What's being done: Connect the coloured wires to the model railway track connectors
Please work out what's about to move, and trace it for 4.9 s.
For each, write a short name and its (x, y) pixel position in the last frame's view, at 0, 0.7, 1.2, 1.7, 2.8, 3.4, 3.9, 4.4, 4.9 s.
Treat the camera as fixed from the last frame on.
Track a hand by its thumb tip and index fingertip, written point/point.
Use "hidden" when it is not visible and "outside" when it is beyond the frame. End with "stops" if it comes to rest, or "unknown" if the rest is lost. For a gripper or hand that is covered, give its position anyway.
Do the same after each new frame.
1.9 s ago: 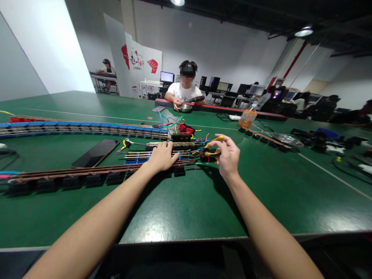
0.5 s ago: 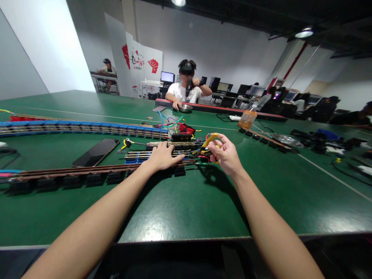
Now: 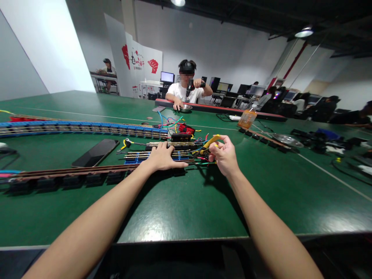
yellow-handled pliers: (206, 147) (203, 147) (203, 148) (205, 149) (207, 177) (206, 177) (214, 174) (227, 154) (214, 139)
right hand: (209, 146)/(216, 139) (211, 139)/(207, 134) (206, 145)/(202, 136) (209, 149)/(209, 136) (207, 179)/(199, 169) (208, 180)/(196, 173) (210, 173)/(210, 164) (236, 154)/(242, 141) (220, 136)/(221, 130)

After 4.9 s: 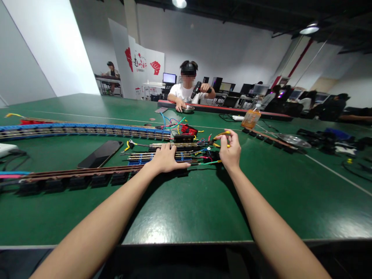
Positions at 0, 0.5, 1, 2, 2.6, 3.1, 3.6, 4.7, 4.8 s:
yellow-handled pliers: (217, 140) (215, 144) (206, 150) (218, 143) (219, 141) (217, 140) (218, 140) (211, 143) (209, 144)
right hand: (223, 137)/(224, 131) (212, 143)/(212, 137) (202, 152)/(196, 146) (226, 134)/(224, 137) (230, 135)/(228, 132) (225, 136)/(223, 133) (221, 134)/(227, 131) (207, 145)/(207, 137) (207, 147)/(204, 140)

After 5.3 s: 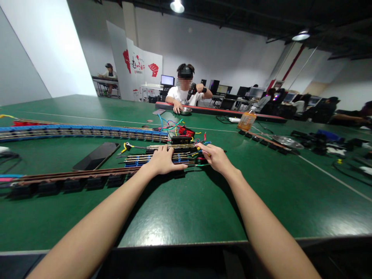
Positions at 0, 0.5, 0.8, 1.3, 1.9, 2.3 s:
yellow-handled pliers: (201, 149) (209, 143) (214, 142) (212, 143) (204, 147) (210, 144)
right hand: (203, 151)/(195, 145) (207, 142)/(206, 138) (219, 136)/(218, 137) (214, 139)/(215, 136) (203, 153)/(200, 140) (212, 147)/(211, 135)

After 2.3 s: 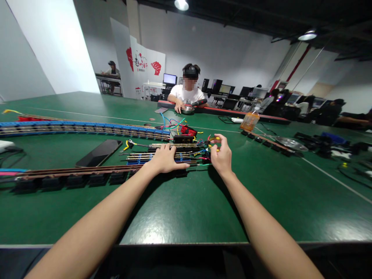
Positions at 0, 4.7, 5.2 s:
yellow-handled pliers: (213, 143) (151, 149) (154, 146)
right hand: (215, 147)/(214, 135) (152, 157)/(143, 140) (155, 156)/(149, 135)

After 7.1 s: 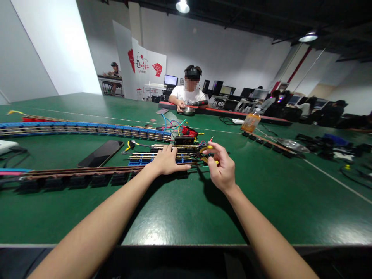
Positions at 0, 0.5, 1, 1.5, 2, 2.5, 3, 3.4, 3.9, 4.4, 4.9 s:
yellow-handled pliers: (208, 154) (196, 169) (186, 176) (192, 173) (210, 154) (210, 153) (210, 154) (212, 154) (211, 154) (213, 155) (211, 156)
left hand: (191, 167)/(177, 152) (189, 166)/(177, 152) (183, 163)/(176, 150) (186, 165)/(177, 152) (191, 167)/(177, 152) stops
right hand: (209, 158)/(208, 144) (191, 170)/(184, 162) (190, 179)/(175, 173) (198, 179)/(180, 167) (206, 153)/(209, 150) (217, 142)/(218, 146) (218, 145)/(215, 146) (222, 146)/(219, 142) (225, 142)/(218, 143) (219, 144)/(212, 145) (215, 149)/(213, 149)

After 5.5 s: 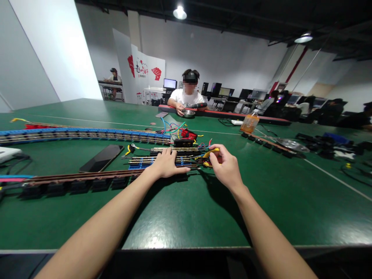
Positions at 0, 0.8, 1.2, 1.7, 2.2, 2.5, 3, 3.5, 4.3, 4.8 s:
yellow-handled pliers: (207, 158) (219, 180) (214, 186) (216, 185) (211, 185) (208, 183) (208, 182) (215, 184) (219, 180) (230, 153)
right hand: (210, 155)/(209, 150) (223, 184)/(223, 172) (209, 193)/(212, 176) (215, 192)/(212, 174) (217, 193)/(205, 179) (217, 195)/(200, 185) (218, 196)/(201, 186) (213, 192)/(212, 179) (219, 187)/(222, 172) (234, 149)/(240, 137)

